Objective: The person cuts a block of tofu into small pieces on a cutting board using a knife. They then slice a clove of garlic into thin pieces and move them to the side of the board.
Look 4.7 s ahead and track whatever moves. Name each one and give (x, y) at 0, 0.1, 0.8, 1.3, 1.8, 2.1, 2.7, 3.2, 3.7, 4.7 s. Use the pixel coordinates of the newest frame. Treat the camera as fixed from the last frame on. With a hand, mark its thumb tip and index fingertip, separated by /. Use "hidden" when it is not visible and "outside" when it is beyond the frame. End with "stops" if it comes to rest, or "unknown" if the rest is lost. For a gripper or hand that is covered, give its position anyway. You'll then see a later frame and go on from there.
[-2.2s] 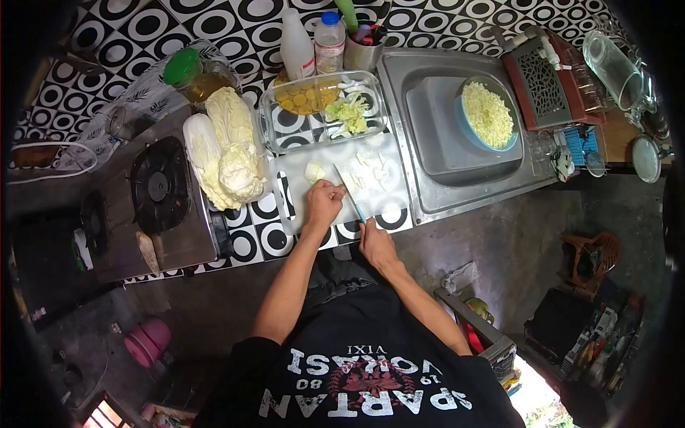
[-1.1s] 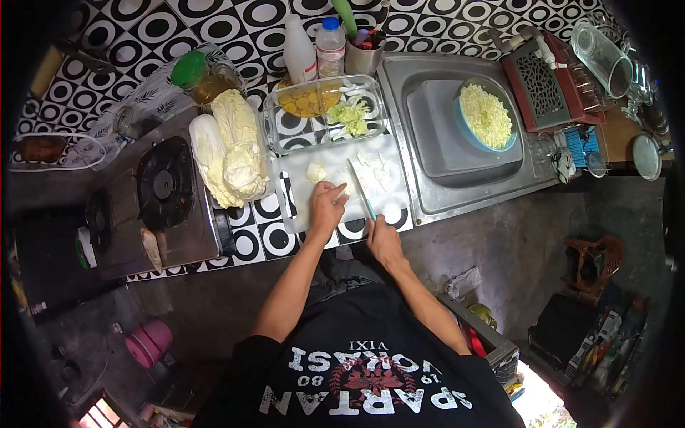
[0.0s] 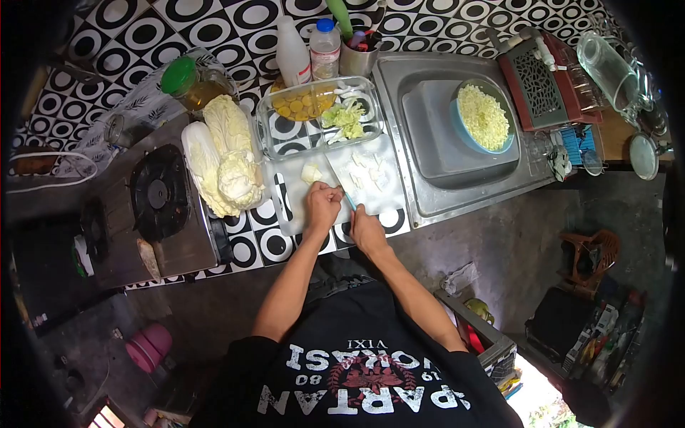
kitchen knife with blue handle: (342, 188) (342, 188) (345, 194) (339, 185) (367, 183) (371, 187) (386, 202) (374, 211) (366, 205) (361, 202)
small pale vegetable chunk: (338, 192) (339, 192) (338, 191) (338, 191) (352, 185) (345, 183) (364, 167) hidden hidden hidden
pale vegetable chunk: (311, 174) (311, 174) (311, 174) (311, 174) (311, 174) (311, 174) (311, 174) (318, 172) (313, 178) (343, 196)
left hand: (340, 194)/(339, 190) (341, 193)/(340, 190) (339, 193)/(337, 189) (339, 192)/(337, 190) (352, 187)/(351, 180) (350, 184)/(347, 174) (366, 172)/(366, 165) (326, 168)/(320, 159) (320, 185)/(307, 168) (350, 202)/(343, 188)
right hand: (352, 212)/(359, 215) (353, 212)/(360, 215) (358, 222)/(365, 225) (350, 212)/(358, 216) (378, 211)/(384, 215) (389, 214)/(395, 211) (408, 227)/(415, 219) (392, 233)/(396, 231) (381, 230)/(386, 232) (377, 230)/(379, 233)

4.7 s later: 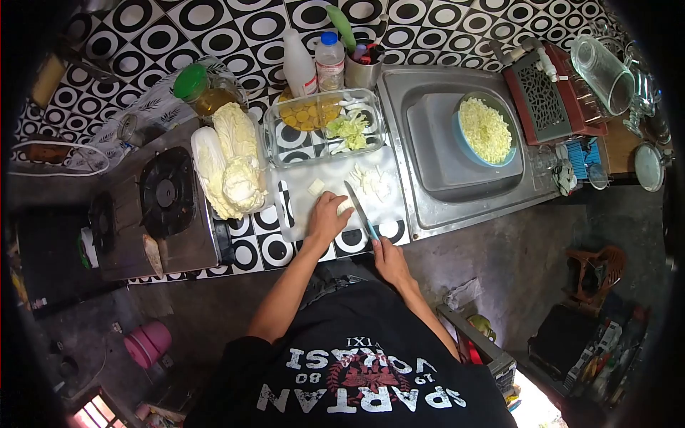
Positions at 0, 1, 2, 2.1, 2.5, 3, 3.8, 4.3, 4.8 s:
kitchen knife with blue handle: (361, 212) (363, 204) (350, 206) (357, 205) (351, 207) (345, 199) (351, 209) stops
right hand: (376, 240)/(378, 243) (372, 236)/(378, 239) (363, 234)/(371, 238) (367, 237)/(374, 241) (363, 238)/(371, 243) (357, 227)/(364, 231) (362, 239)/(371, 244) stops

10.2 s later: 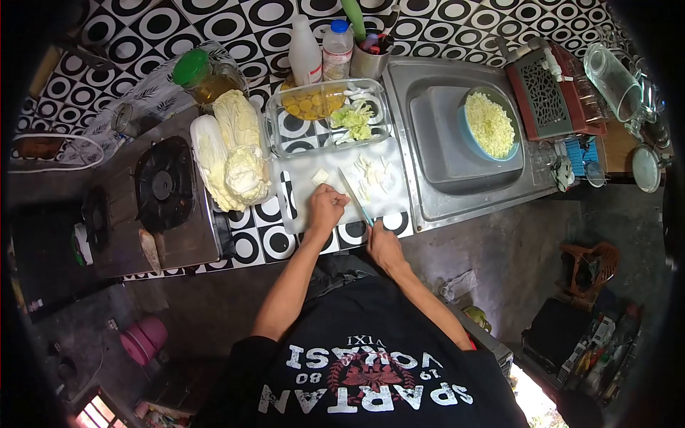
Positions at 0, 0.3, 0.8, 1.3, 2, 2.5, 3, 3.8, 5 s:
kitchen knife with blue handle: (356, 198) (352, 201) (350, 198) (369, 183) (367, 187) (384, 203) (399, 203) (359, 201) (357, 205)
pale vegetable chunk: (344, 199) (338, 202) (342, 200) (359, 194) hidden hidden hidden hidden hidden
pale squarish vegetable chunk: (320, 177) (320, 177) (320, 177) (320, 177) (320, 177) (320, 177) (329, 188) (343, 206) (343, 205)
left hand: (346, 201)/(343, 198) (344, 202)/(343, 199) (344, 201)/(342, 197) (360, 194)/(358, 189) (349, 194)/(349, 184) (360, 210)/(383, 193) (339, 195)/(349, 171) (347, 210)/(343, 198) (347, 209)/(342, 201)
right hand: (369, 228)/(377, 232) (365, 232)/(373, 236) (361, 227)/(369, 230) (378, 214)/(385, 219) (383, 215)/(390, 219) (397, 223)/(404, 223) (412, 233)/(420, 230) (375, 230)/(379, 236) (370, 236)/(376, 234)

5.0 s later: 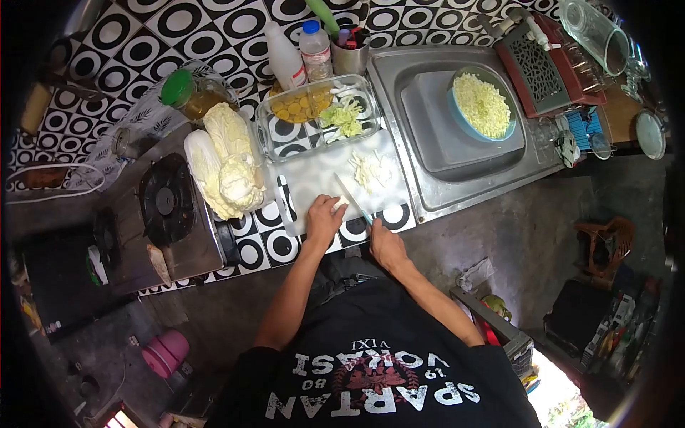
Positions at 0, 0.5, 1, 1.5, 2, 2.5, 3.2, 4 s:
kitchen knife with blue handle: (354, 201) (347, 204) (348, 203) (346, 204) (340, 197) (345, 200) (353, 193) (339, 190)
right hand: (370, 232)/(377, 229) (366, 234)/(371, 232) (369, 233)/(375, 232) (364, 234)/(372, 234) (360, 228)/(366, 225) (366, 231)/(371, 230) (368, 223)/(376, 224) (355, 224)/(362, 217)

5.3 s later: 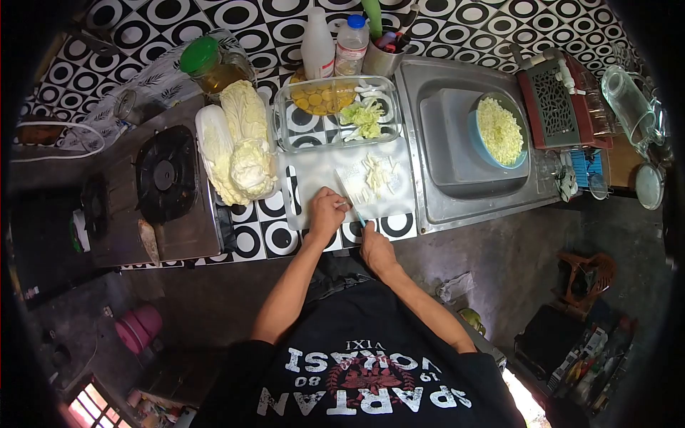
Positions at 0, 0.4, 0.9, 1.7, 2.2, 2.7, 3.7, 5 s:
kitchen knife with blue handle: (351, 200) (350, 197) (350, 196) (344, 192) (345, 194) (345, 195) (345, 199) (382, 187)
left hand: (347, 207)/(344, 201) (348, 207)/(345, 202) (347, 207)/(344, 201) (344, 205)/(343, 199) (341, 206)/(341, 202) (345, 210)/(343, 203) (343, 209)/(342, 208) (373, 194)/(357, 178)
right hand: (363, 234)/(370, 234) (364, 232)/(369, 228) (362, 229)/(370, 231) (357, 226)/(365, 223) (359, 229)/(367, 225) (360, 234)/(367, 228) (361, 233)/(365, 229) (386, 215)/(389, 219)

